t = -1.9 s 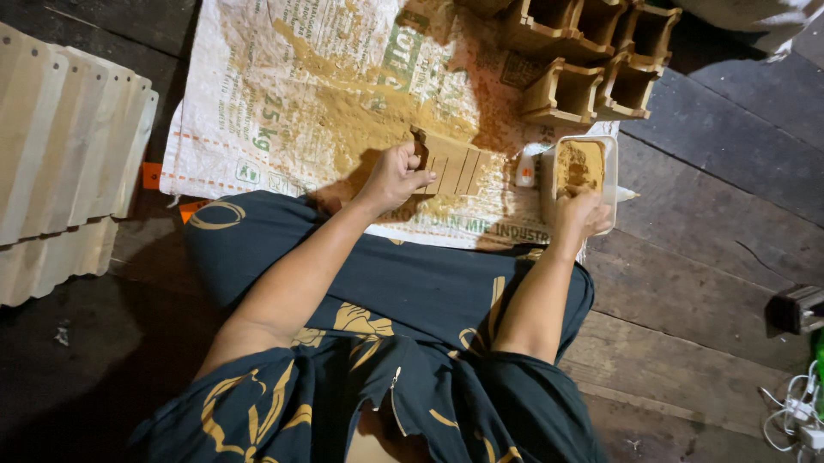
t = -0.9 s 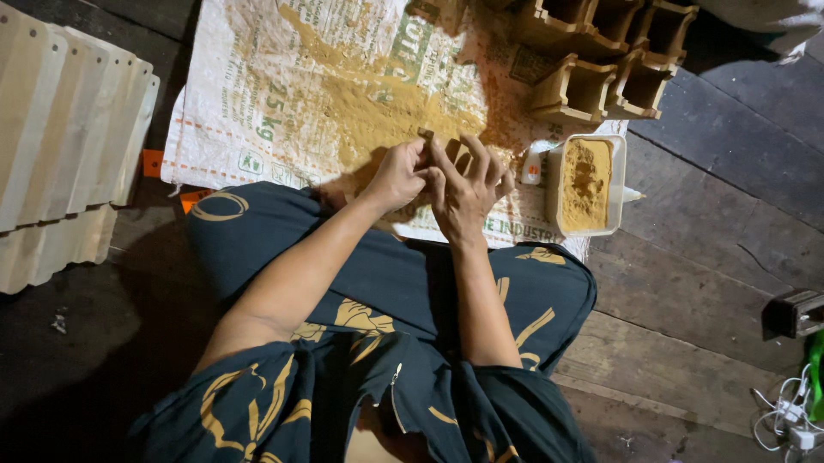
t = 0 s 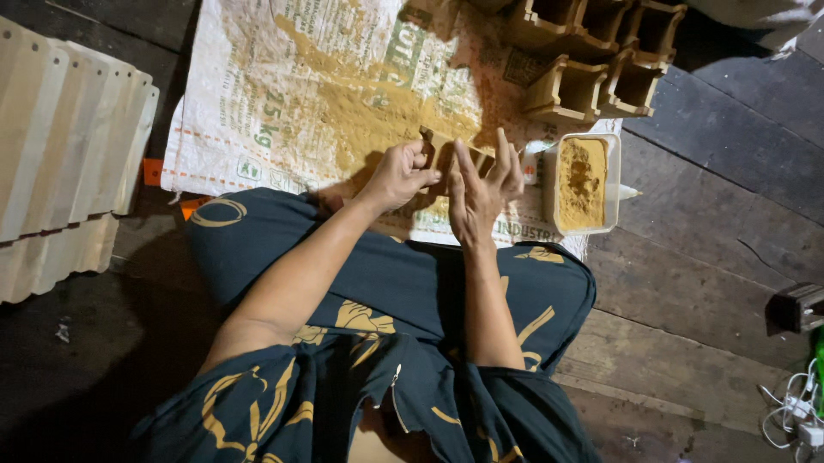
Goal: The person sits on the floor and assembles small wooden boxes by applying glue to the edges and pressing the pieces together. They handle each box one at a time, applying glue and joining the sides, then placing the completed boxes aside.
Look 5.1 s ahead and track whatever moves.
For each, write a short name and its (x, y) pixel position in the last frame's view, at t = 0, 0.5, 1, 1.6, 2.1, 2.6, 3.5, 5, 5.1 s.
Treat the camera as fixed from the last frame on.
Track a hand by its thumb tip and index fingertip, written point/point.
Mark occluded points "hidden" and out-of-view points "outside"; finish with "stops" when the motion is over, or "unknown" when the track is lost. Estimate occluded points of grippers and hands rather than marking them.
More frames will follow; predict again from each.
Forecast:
small white glue bottle: (529, 165) (529, 165) (529, 165) (529, 165) (529, 165) (529, 165) (530, 164) (434, 159) (434, 159)
left hand: (443, 183)/(423, 172) (432, 181)/(429, 171) (432, 182)/(417, 172) (432, 180)/(417, 170) (436, 182)/(418, 171) (438, 183)/(419, 173) (443, 170)/(420, 159) stops
right hand: (454, 181)/(457, 149) (451, 173)/(445, 149) (571, 199)/(575, 197) (470, 160)/(487, 159) (479, 167)/(505, 153) (480, 171)/(506, 153) (530, 175)/(542, 171) (437, 172)/(444, 161) (436, 173)/(442, 161)

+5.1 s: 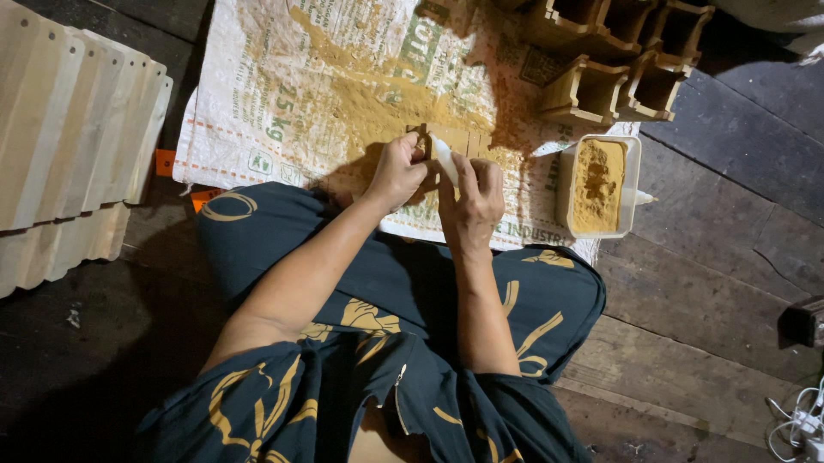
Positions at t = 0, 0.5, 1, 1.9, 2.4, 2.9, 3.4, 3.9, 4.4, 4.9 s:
small white glue bottle: (445, 159) (445, 159) (456, 160) (475, 167) (484, 168) (469, 168) (454, 167) (473, 169) (459, 167) (464, 168)
left hand: (456, 168)/(440, 165) (463, 174)/(441, 169) (443, 179)/(440, 168) (451, 176)/(435, 164) (445, 177)/(428, 167) (453, 180)/(436, 168) (440, 180)/(436, 171) stops
right hand: (447, 173)/(453, 163) (447, 173)/(451, 164) (459, 176)/(463, 164) (477, 180)/(480, 171) (483, 184)/(490, 176) (471, 184)/(475, 178) (453, 178)/(461, 172) (475, 185)/(479, 176) (461, 182)/(464, 175) (466, 184)/(471, 178)

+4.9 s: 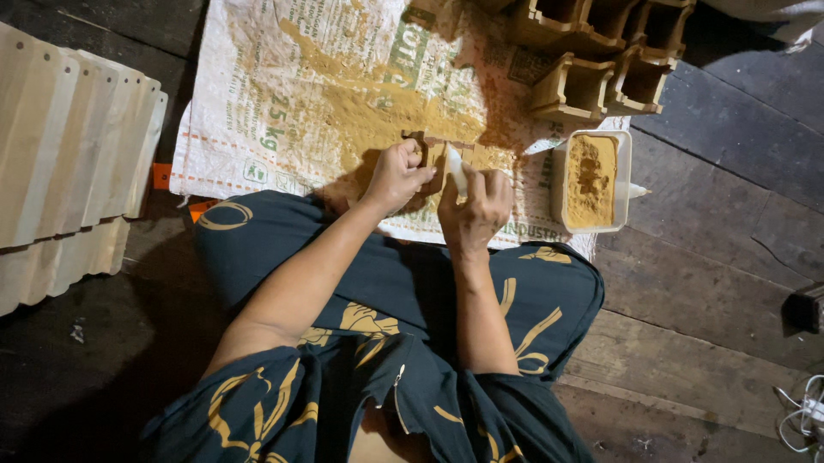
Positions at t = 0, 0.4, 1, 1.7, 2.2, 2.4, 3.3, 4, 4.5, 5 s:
small slatted wooden box: (442, 165) (443, 164) (403, 115) (407, 122) (423, 135) (427, 139) (421, 140) (424, 141) (427, 158) (433, 154)
small white glue bottle: (456, 167) (453, 167) (528, 179) (528, 178) (528, 178) (528, 178) (528, 178) (526, 177) (525, 177) (502, 166)
left hand: (431, 179)/(424, 168) (429, 180)/(423, 170) (416, 158)/(422, 133) (393, 110)/(377, 71) (406, 142)/(415, 94) (407, 143)/(418, 96) (402, 138)/(419, 94) (421, 181)/(420, 95) (422, 200)/(426, 126) (420, 197)/(426, 125)
right hand: (459, 183)/(463, 177) (457, 182)/(459, 175) (521, 182)/(534, 186) (592, 191)/(591, 186) (565, 174)/(565, 177) (478, 160)/(482, 157) (446, 152)/(460, 137) (514, 149)/(523, 146) (515, 186)/(533, 186) (499, 179)/(511, 168)

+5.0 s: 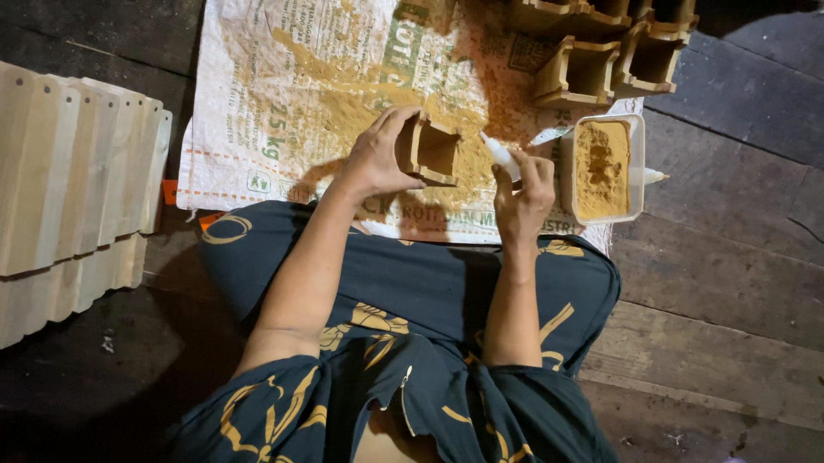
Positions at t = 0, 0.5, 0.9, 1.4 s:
small slatted wooden box: (430, 149) (433, 152) (434, 151) (435, 129)
small white glue bottle: (502, 157) (492, 159) (491, 158) (535, 153)
left hand: (420, 194)/(420, 120) (421, 192)/(423, 122) (420, 194)/(422, 122) (422, 175)/(415, 101)
right hand: (501, 170)/(513, 158) (493, 170)/(500, 160) (493, 172)/(499, 162) (533, 170)/(549, 160)

